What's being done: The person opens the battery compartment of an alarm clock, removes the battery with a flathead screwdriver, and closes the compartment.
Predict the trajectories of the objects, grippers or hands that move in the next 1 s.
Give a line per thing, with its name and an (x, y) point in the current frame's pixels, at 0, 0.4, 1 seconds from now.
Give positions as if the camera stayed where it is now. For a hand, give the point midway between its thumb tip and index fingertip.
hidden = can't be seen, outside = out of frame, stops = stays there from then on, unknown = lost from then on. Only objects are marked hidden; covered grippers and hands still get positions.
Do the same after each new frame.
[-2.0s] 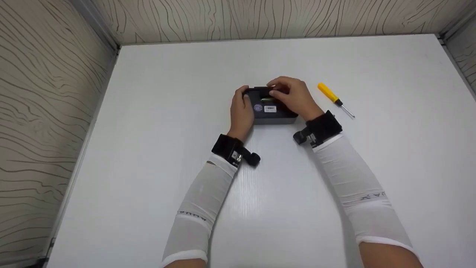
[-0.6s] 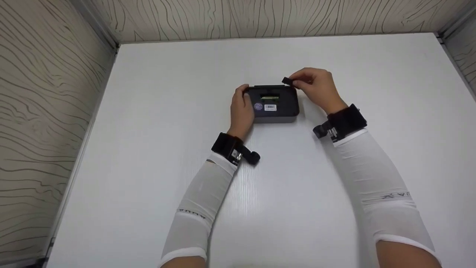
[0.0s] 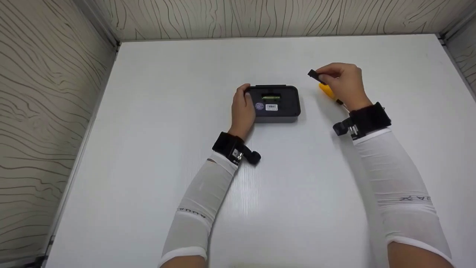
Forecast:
small black battery cover: (316, 76) (334, 76) (351, 75)
right hand: (323, 81) (340, 80) (358, 78)

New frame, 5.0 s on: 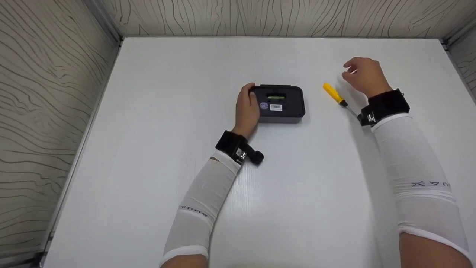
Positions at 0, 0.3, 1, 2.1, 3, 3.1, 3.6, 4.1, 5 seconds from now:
yellow-handled flathead screwdriver: (341, 101) (341, 101) (339, 99) (332, 89) (337, 80) (337, 78) (335, 74) (333, 69) (314, 83)
right hand: (348, 76) (336, 81) (331, 95) (335, 93) (337, 85) (338, 83) (334, 78) (333, 72) (339, 67)

